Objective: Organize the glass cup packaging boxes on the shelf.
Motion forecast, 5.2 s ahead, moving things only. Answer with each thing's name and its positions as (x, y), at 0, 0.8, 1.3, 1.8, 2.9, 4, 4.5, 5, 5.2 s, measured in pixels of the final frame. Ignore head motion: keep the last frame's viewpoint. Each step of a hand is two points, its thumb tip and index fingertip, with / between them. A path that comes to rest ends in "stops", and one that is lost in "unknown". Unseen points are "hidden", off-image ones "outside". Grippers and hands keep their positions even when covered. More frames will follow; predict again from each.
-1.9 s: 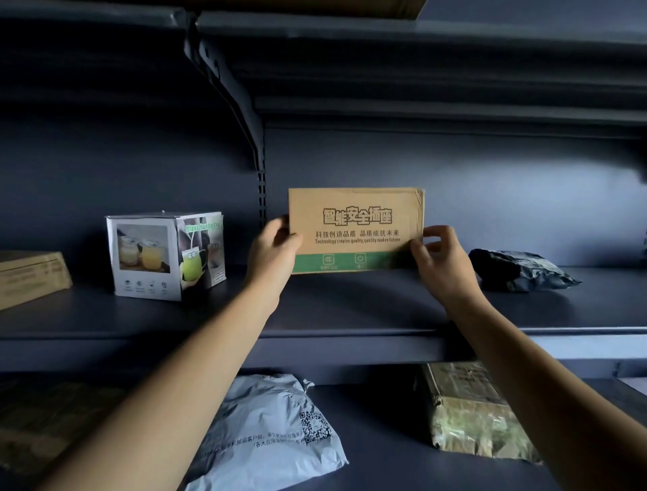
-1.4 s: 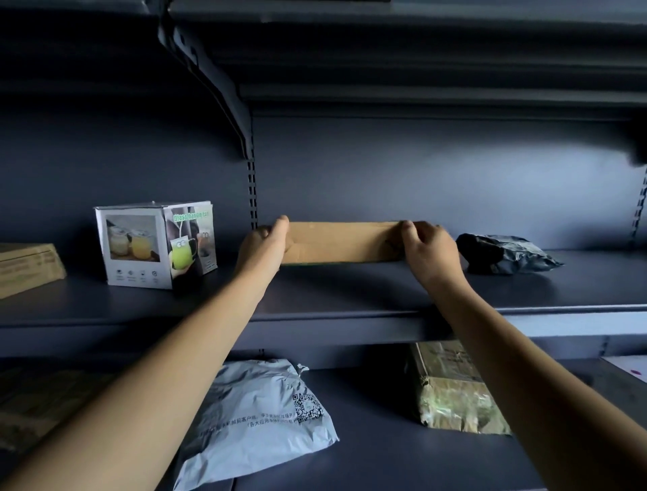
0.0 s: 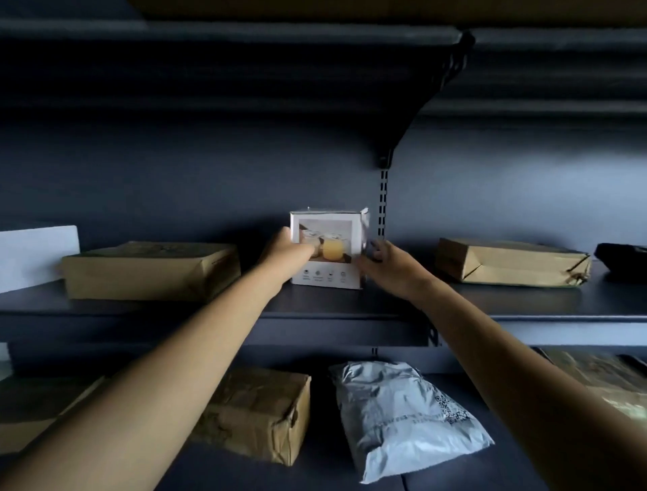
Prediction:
white glass cup box: (329, 248) (343, 225) (337, 226) (344, 210) (336, 214) (332, 221) (339, 219) (342, 223) (338, 216)
left hand: (310, 247)/(304, 241) (327, 208)/(314, 216) (334, 228)/(311, 217) (310, 200)/(324, 202) (303, 209)/(303, 217) (322, 228)/(311, 227) (304, 201)/(316, 214) (321, 205)/(310, 217) (321, 221)/(307, 221)
right hand: (354, 257)/(351, 258) (382, 230)/(376, 236) (344, 246)/(376, 211) (361, 223)/(365, 205) (364, 225)/(354, 214) (361, 230)/(367, 221) (373, 216)/(360, 232) (388, 227)/(372, 243) (385, 238)/(383, 234)

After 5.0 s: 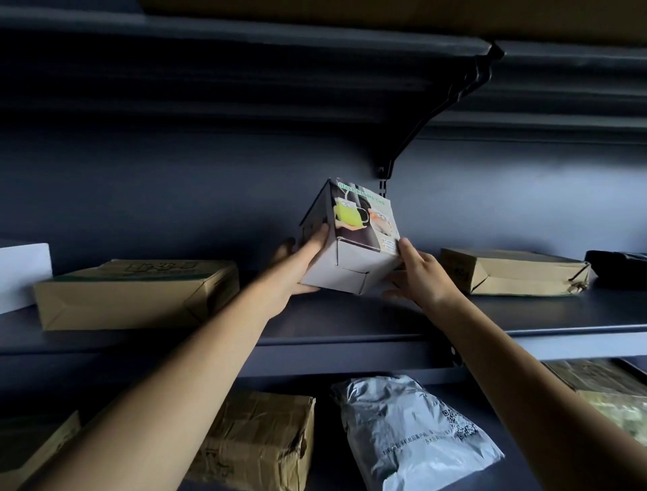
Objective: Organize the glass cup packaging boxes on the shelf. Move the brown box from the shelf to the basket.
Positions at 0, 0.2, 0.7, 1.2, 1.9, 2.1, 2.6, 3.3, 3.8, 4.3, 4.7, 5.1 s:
white glass cup box: (351, 236) (345, 229) (348, 242) (359, 234) (371, 230) (369, 229) (354, 262) stops
brown green-striped box with sticker: (137, 295) (137, 295) (137, 295) (137, 295) (137, 295) (137, 295) (137, 295) (137, 295) (137, 295) (153, 256) (155, 251) (159, 237)
left hand: (333, 219)/(314, 230) (331, 235)/(312, 235) (316, 250)/(310, 228) (323, 264)/(313, 223) (333, 265)/(321, 221) (332, 261)/(320, 217) (317, 258)/(312, 238) (285, 256)/(292, 243) (122, 241)/(114, 251) (130, 255)/(116, 225) (139, 259)/(116, 221) (136, 260)/(118, 219)
right hand: (398, 240)/(381, 257) (395, 250)/(391, 247) (373, 256)/(383, 237) (385, 274)/(397, 247) (391, 270)/(406, 244) (392, 272)/(406, 249) (384, 260)/(390, 238) (348, 264)/(340, 257) (237, 258)/(253, 280) (215, 254)/(224, 231) (200, 272)/(221, 240) (207, 280)/(233, 235)

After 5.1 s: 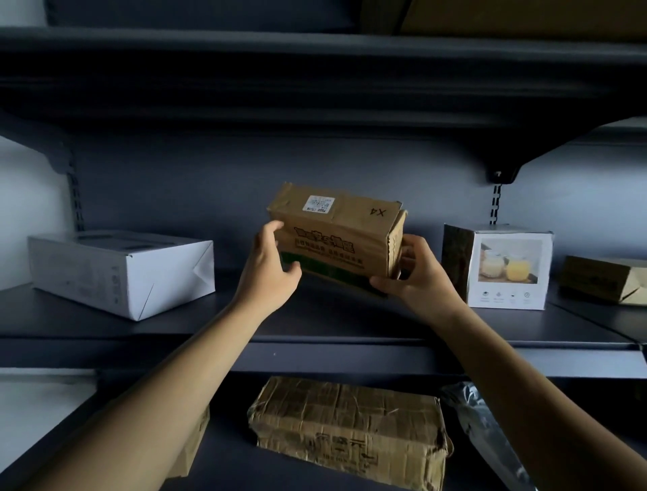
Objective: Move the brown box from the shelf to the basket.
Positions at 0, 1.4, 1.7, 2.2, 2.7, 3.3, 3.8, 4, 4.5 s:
brown green-striped box with sticker: (337, 239) (333, 241) (342, 239) (351, 230) (360, 244) outside hidden hidden hidden
left hand: (297, 259)/(281, 221) (308, 248)/(309, 229) (291, 239)/(298, 222) (287, 225)/(297, 218) (354, 251)/(280, 208) outside/(554, 232) unknown
right hand: (369, 281)/(390, 239) (383, 271)/(369, 248) (376, 257)/(383, 251) (395, 243)/(418, 217) (420, 268)/(444, 240) outside unknown

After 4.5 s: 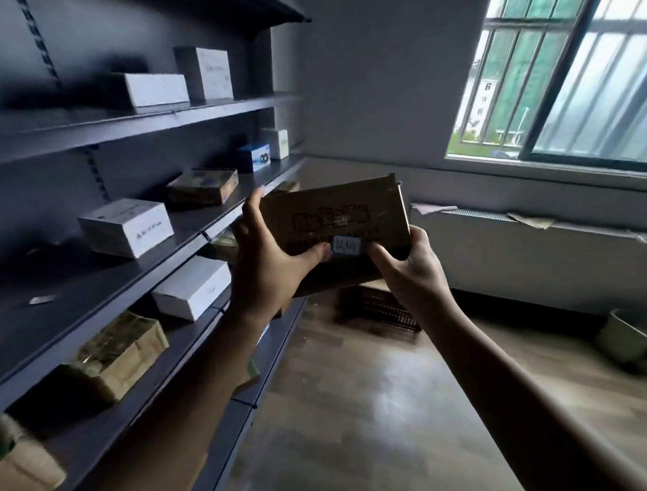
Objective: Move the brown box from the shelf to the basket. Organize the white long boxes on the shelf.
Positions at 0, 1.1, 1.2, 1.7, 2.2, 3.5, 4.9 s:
brown green-striped box with sticker: (334, 235) (423, 188) (422, 190) (420, 197) (427, 224) (381, 269) hidden
left hand: (327, 248)/(266, 185) (422, 187)/(401, 172) (420, 189)/(401, 177) (415, 196)/(402, 194) (419, 224)/(414, 225) (375, 273)/(370, 264) (394, 176)/(384, 171)
right hand: (372, 241)/(392, 225) (436, 190)/(443, 190) (435, 190)/(441, 190) (431, 195)/(436, 194) (433, 220)/(437, 219) (388, 276)/(390, 278) (395, 164)/(388, 163)

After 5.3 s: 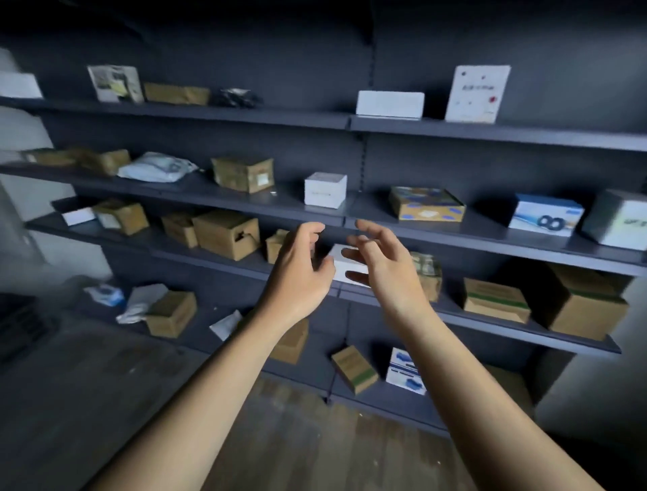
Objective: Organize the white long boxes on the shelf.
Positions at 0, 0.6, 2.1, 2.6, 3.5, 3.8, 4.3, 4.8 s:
long white hair dryer box: (19, 85) (19, 85) (19, 85) (19, 85) (13, 86) (16, 77) (13, 77) outside
left hand: (329, 255)/(325, 224) (120, 142)/(114, 123) outside outside outside/(8, 74) outside/(1, 76) (4, 82)/(4, 79) outside
right hand: (361, 238)/(353, 224) (149, 126)/(140, 114) outside (5, 75)/(2, 70) (7, 69)/(7, 83) (15, 66)/(27, 71) outside/(25, 59) outside

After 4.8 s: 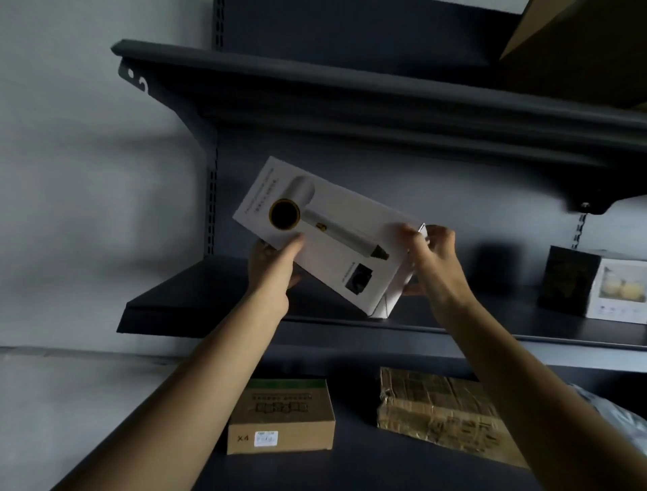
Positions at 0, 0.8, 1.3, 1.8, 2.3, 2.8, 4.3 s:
long white hair dryer box: (330, 237) (448, 375) (434, 391) (410, 407) (395, 380) (402, 389) (383, 376)
left hand: (303, 236)/(286, 231) (435, 376)/(394, 346) (525, 424)/(398, 356) (432, 441)/(405, 399) (345, 422)/(367, 397) (362, 402)/(345, 368) (305, 387)/(319, 353)
right hand: (402, 227)/(416, 228) (538, 429)/(495, 360) (518, 462)/(479, 380) (457, 416)/(423, 412) (475, 418)/(414, 430) (487, 462)/(439, 384) (486, 396)/(413, 396)

